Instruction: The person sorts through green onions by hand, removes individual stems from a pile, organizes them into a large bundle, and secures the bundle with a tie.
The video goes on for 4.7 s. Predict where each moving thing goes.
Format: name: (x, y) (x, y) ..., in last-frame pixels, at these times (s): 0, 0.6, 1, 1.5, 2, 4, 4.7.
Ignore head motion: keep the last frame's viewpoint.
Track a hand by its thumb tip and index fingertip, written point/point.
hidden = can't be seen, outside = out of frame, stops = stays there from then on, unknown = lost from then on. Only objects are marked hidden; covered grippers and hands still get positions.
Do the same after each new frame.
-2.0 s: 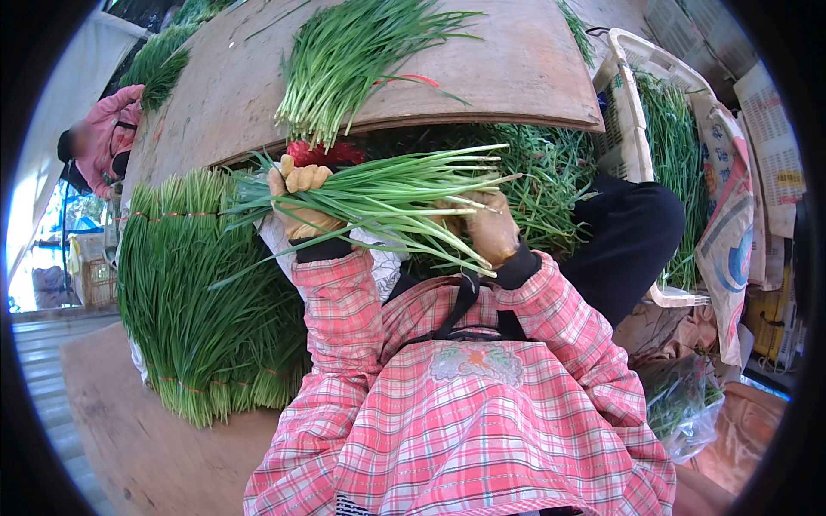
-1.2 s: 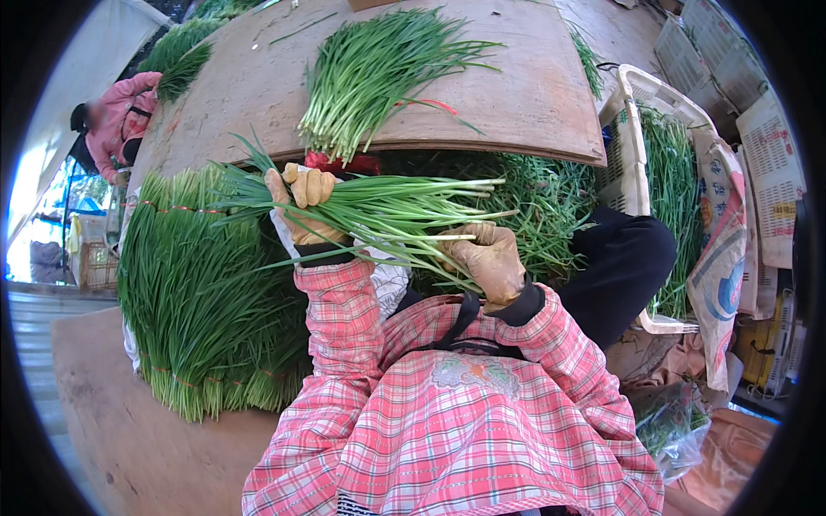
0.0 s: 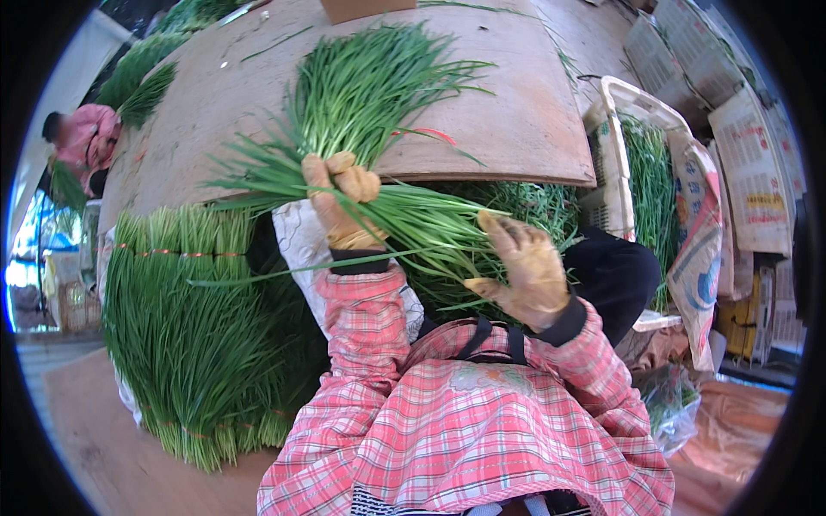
small bunch of green onions: (368, 206) (402, 152) (533, 165) (485, 174) (491, 172) (482, 163) (506, 182)
left hand: (306, 166)/(327, 182) (411, 130)/(433, 139) (478, 151)/(498, 149) (483, 248)/(490, 253) (495, 263)/(494, 257) (481, 231)/(484, 234) (487, 246)/(491, 249)
right hand: (480, 276)/(493, 222) (463, 253)/(488, 180) (511, 202)/(497, 198) (497, 215)/(488, 223) (477, 229)/(479, 228) (526, 276)/(531, 252) (490, 237)/(484, 231)

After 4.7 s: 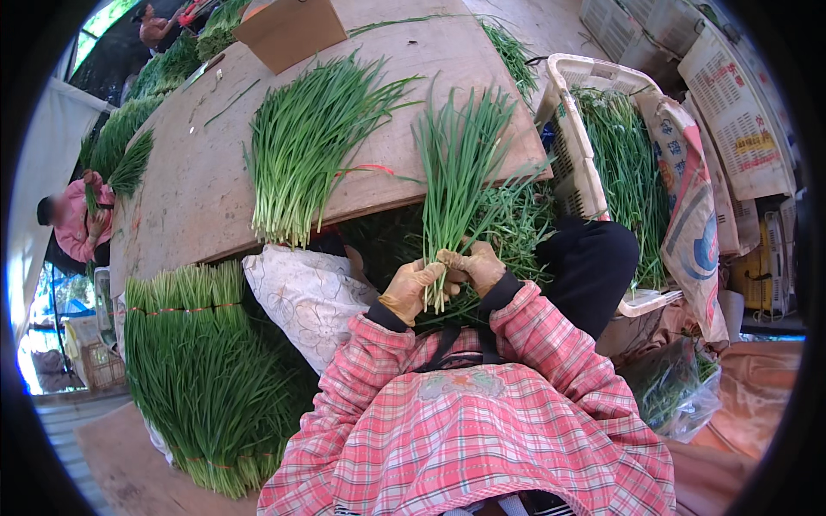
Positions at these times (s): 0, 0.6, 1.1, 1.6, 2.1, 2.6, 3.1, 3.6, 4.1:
small bunch of green onions: (452, 196) (436, 190) (433, 190) (458, 193) (453, 195) (453, 193) (452, 191) (449, 187) (443, 179)
left hand: (441, 264)/(450, 264) (422, 257)/(445, 267) (413, 256)/(437, 267) (452, 267)/(453, 259) (440, 251)/(456, 266) (436, 256)/(460, 267) (454, 273)/(462, 259) (441, 257)/(456, 260) (437, 250)/(425, 235)
right hand: (442, 255)/(441, 248) (484, 211)/(478, 219) (499, 184)/(496, 190) (451, 246)/(453, 246) (451, 244)/(447, 245) (452, 239)/(452, 254) (455, 231)/(459, 239) (454, 257)/(459, 263) (435, 212)/(439, 220)

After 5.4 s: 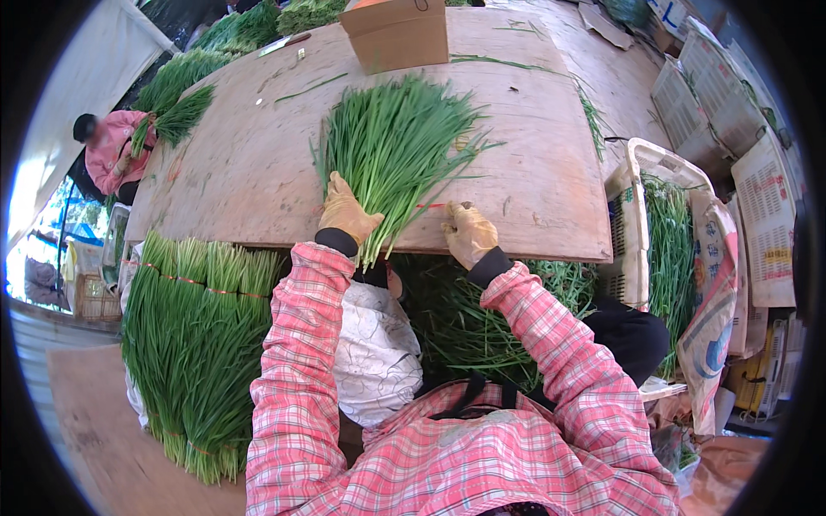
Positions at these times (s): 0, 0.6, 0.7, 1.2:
right hand: (450, 220)/(452, 210) (603, 249)/(600, 249) (650, 262)/(649, 262) (555, 198)/(557, 201)

